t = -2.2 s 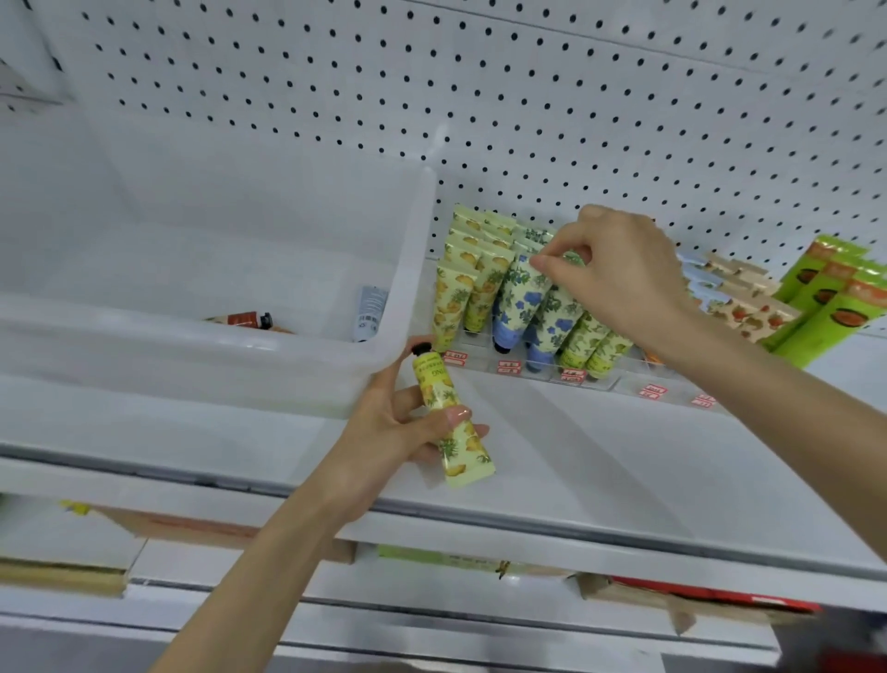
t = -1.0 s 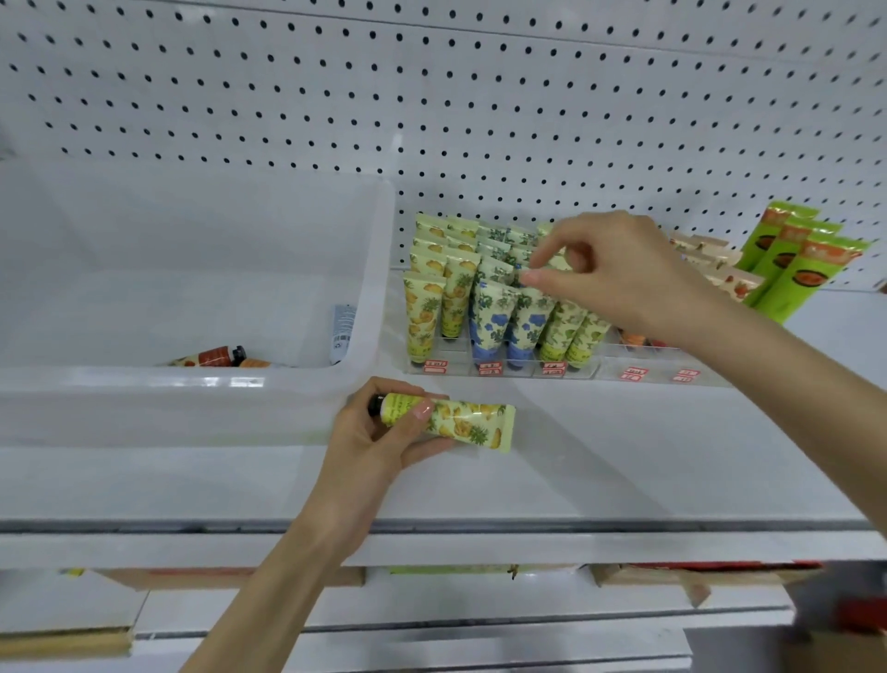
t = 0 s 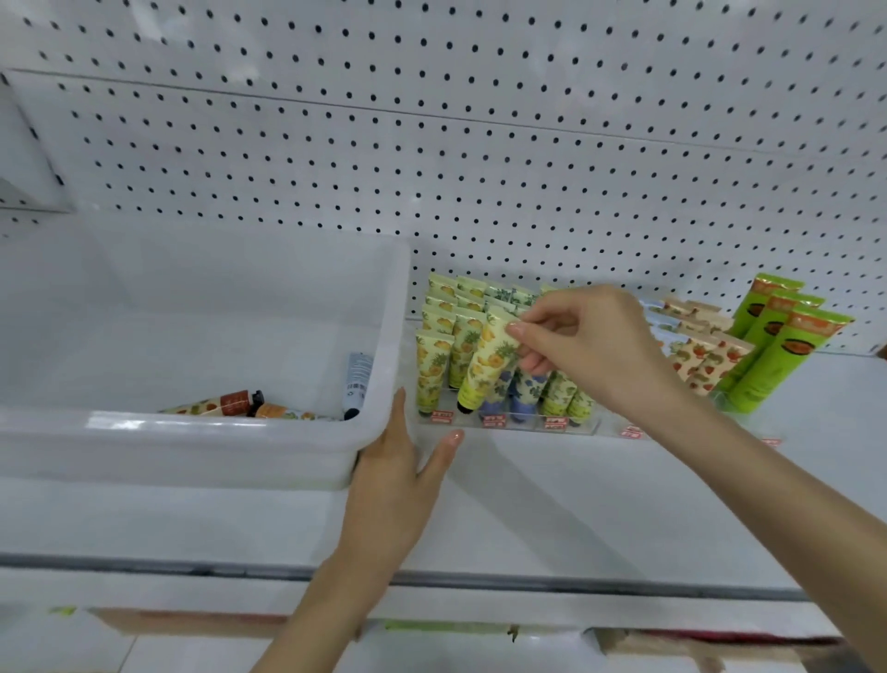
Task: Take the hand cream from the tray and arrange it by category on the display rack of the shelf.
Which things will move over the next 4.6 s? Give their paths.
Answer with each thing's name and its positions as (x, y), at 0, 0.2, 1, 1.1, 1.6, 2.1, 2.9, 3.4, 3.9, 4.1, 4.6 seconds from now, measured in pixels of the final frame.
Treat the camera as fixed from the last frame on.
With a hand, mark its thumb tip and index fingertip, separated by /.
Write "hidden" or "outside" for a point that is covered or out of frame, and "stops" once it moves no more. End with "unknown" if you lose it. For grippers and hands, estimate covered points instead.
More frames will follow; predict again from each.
yellow pineapple-print hand cream tube: (488, 359) (478, 356) (464, 373) (464, 374) (464, 374) (464, 374) hidden hidden hidden hidden hidden
strawberry-print hand cream tube: (212, 407) (212, 407) (212, 407) (212, 407) (212, 407) (212, 407) (212, 407) (212, 407) (212, 407) (212, 407) (197, 431)
left hand: (456, 432)/(399, 382) (476, 434)/(413, 387) (470, 435)/(419, 385) (470, 436)/(419, 384) (468, 429)/(414, 381) (476, 442)/(409, 386) (120, 647)/(99, 448) outside outside outside outside
right hand: (510, 326)/(510, 336) (495, 319)/(496, 334) (482, 336)/(483, 344) (481, 339)/(483, 344) (501, 343)/(508, 330) (520, 352)/(527, 336) (300, 457)/(329, 355) (194, 339)/(241, 302) (223, 336)/(264, 313) (175, 385)/(214, 359) (175, 425)/(199, 410)

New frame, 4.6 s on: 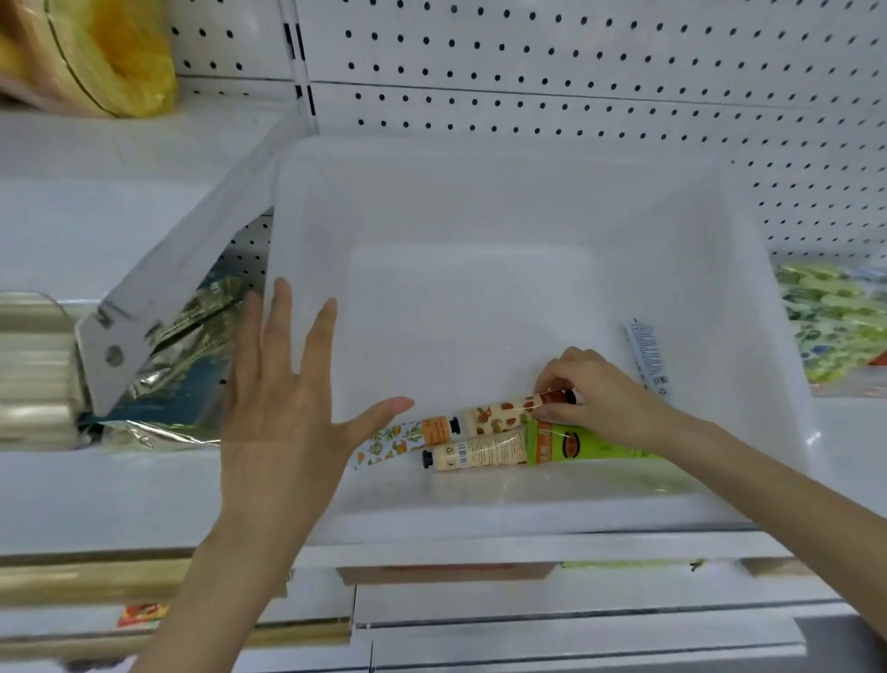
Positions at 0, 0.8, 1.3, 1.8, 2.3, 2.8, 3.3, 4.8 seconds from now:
strawberry-print hand cream tube: (510, 413) (364, 352) (350, 350) (340, 344) (366, 342) (389, 350) (397, 365) (380, 309)
light blue orange-print hand cream tube: (402, 440) (402, 440) (402, 440) (399, 438) (411, 404) (410, 390) (421, 392) (403, 335)
strawberry-print hand cream tube: (477, 452) (477, 452) (477, 452) (477, 452) (477, 452) (477, 452) (477, 452) (482, 430)
left hand: (400, 398)/(323, 305) (369, 364)/(352, 366) (338, 357)/(335, 363) (337, 346)/(342, 348) (360, 359)/(354, 325) (387, 357)/(391, 359) (427, 409)/(423, 383) (414, 344)/(409, 324)
right hand: (530, 411)/(535, 397) (390, 333)/(376, 317) (419, 336)/(406, 367) (403, 438)/(407, 416) (408, 389)/(400, 382) (423, 361)/(413, 330) (444, 334)/(431, 333) (456, 425)/(455, 425)

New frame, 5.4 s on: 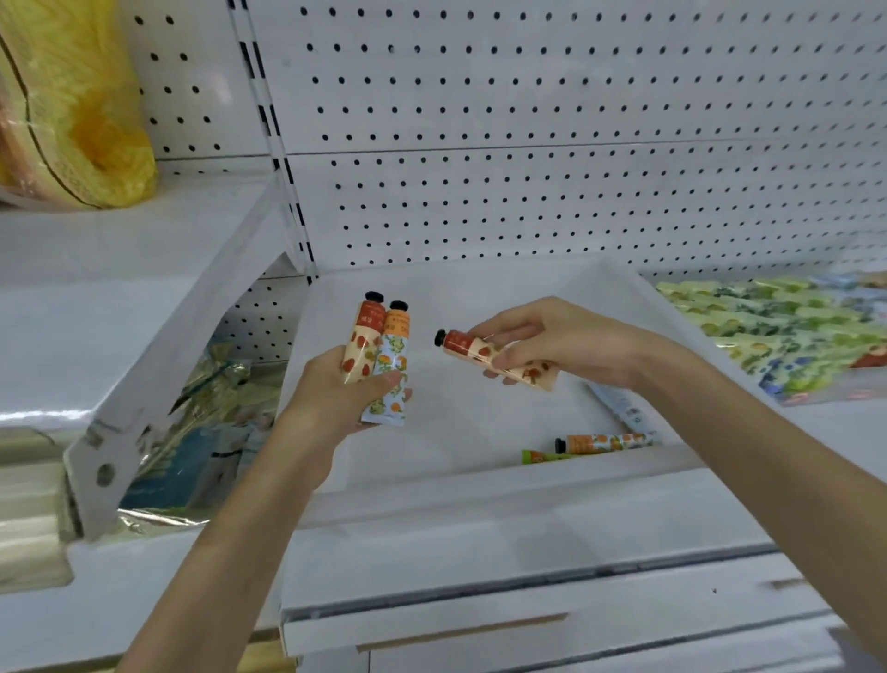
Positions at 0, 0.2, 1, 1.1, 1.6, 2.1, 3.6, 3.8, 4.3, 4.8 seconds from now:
strawberry-print hand cream tube: (363, 341) (420, 301) outside outside outside outside outside outside outside outside
light blue orange-print hand cream tube: (391, 365) (443, 329) outside outside outside outside outside outside outside outside
strawberry-print hand cream tube: (496, 357) (570, 318) outside outside outside outside outside stops
left hand: (401, 374)/(396, 354) (449, 338)/(451, 317) outside outside outside outside outside outside outside (886, 424)/outside
right hand: (494, 367)/(471, 342) (569, 324)/(560, 303) outside outside outside outside outside outside outside outside

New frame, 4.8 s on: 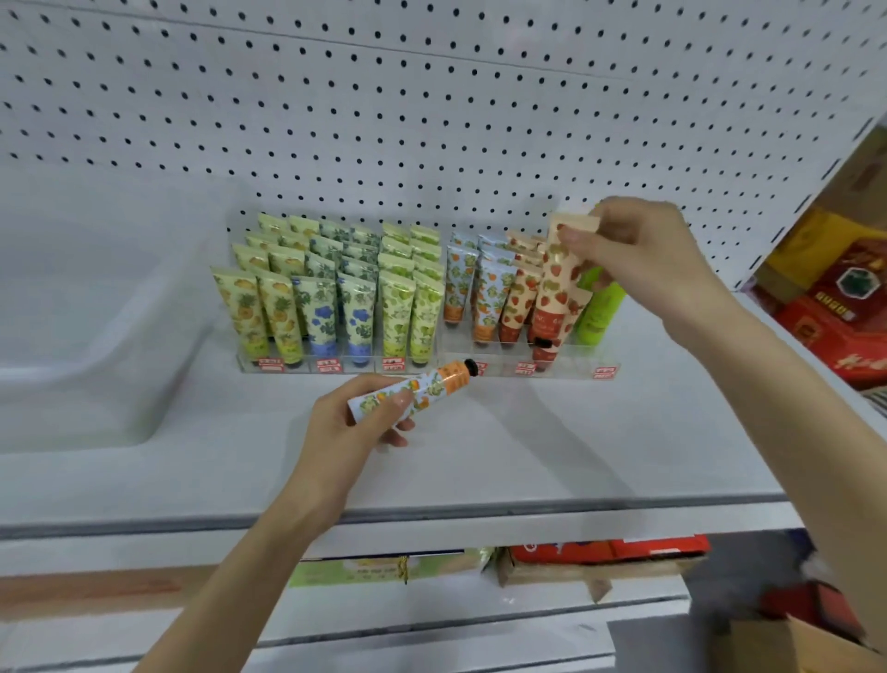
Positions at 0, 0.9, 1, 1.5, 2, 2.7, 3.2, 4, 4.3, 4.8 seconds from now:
strawberry-print hand cream tube: (559, 279) (523, 305) (524, 304) (521, 320) stops
light blue orange-print hand cream tube: (414, 394) (400, 387) (401, 387) (405, 389) (413, 397) (452, 413) (528, 272) (458, 290) (459, 301) (460, 299)
left hand: (404, 392)/(413, 390) (379, 374)/(392, 389) (381, 370)/(391, 386) (384, 376)/(396, 388) (392, 378)/(409, 396) (432, 380)/(442, 387) (471, 419)/(454, 360) (468, 413)/(454, 365) stops
right hand: (565, 231)/(574, 247) (529, 270)/(540, 272) (529, 270)/(541, 274) (520, 292)/(531, 290) (517, 296)/(532, 289) (449, 430)/(455, 422) (523, 246)/(544, 257) (455, 259)/(468, 256) (454, 273)/(468, 267) (461, 277)/(474, 265)

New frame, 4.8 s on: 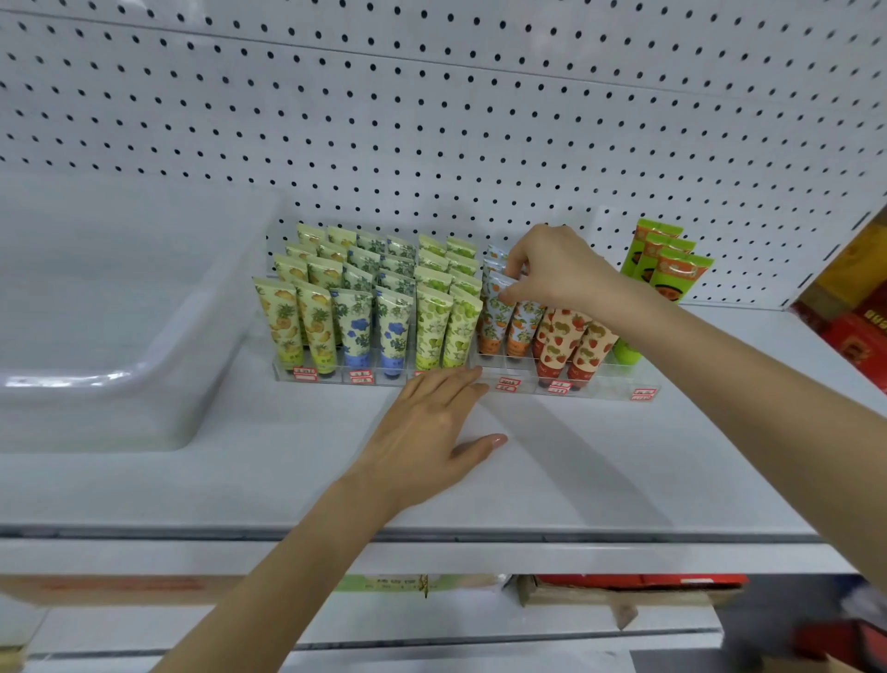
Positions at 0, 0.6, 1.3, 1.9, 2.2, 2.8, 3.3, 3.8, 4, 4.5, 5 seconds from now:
light blue orange-print hand cream tube: hidden hidden hidden (71, 400) (71, 400) (73, 420) (49, 423) (28, 402) outside (22, 380) outside
large lime-green hand cream tube: hidden hidden hidden (138, 450) (138, 450) (138, 450) (126, 454) (64, 435) (62, 429) (43, 380) outside
left hand: (502, 433)/(486, 385) (497, 433)/(483, 384) outside outside outside outside outside outside outside outside outside
right hand: (497, 292)/(510, 280) (493, 253)/(499, 239) (136, 214)/(152, 200) (22, 327)/(66, 320) outside/(55, 382) outside/(73, 432) outside/(43, 452) outside/(21, 425) outside outside/(8, 399) outside

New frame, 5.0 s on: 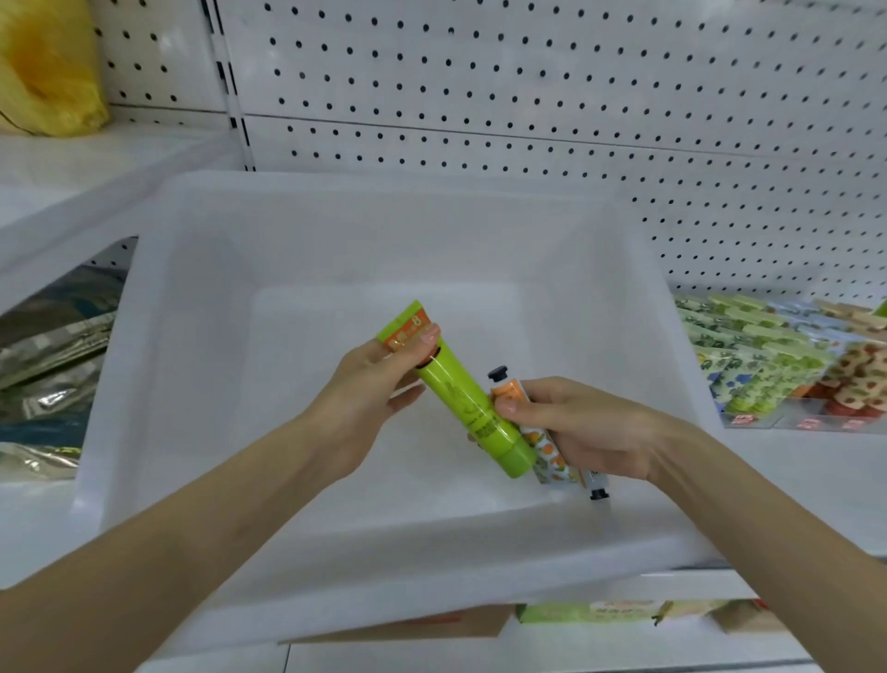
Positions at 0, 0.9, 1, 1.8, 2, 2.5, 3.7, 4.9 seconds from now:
light blue orange-print hand cream tube: (532, 429) (476, 414) (474, 412) (442, 388) (444, 391) (442, 394) (406, 305) (874, 318)
large lime-green hand cream tube: (457, 390) (426, 432) (421, 432) (396, 411) (397, 414) (395, 417) (365, 330) (751, 357)
light blue orange-print hand cream tube: (595, 482) (595, 482) (595, 482) (595, 482) (595, 482) (536, 529) (520, 371) outside
left hand: (437, 331)/(436, 344) (500, 415)/(489, 398) (489, 415)/(480, 395) (464, 388)/(449, 370) (464, 391)/(450, 372) (463, 393)/(448, 375) (426, 302)/(413, 292) outside/(877, 317)
right hand: (496, 406)/(466, 418) (503, 378)/(508, 359) (523, 353)/(523, 352) (570, 348)/(562, 366) (549, 384)/(548, 389) (524, 486)/(532, 490) (505, 373)/(512, 369) outside

